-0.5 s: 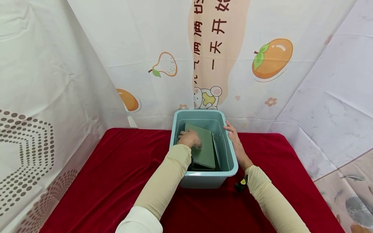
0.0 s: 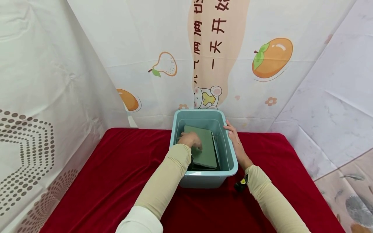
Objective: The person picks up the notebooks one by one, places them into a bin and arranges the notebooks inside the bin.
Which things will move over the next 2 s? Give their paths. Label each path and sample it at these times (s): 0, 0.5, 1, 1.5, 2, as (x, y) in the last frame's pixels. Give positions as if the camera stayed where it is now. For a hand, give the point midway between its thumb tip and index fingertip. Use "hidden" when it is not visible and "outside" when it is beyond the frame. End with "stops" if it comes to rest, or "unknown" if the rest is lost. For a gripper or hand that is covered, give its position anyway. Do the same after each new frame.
left hand: (196, 144) (197, 135) (202, 125) (201, 116) (193, 104)

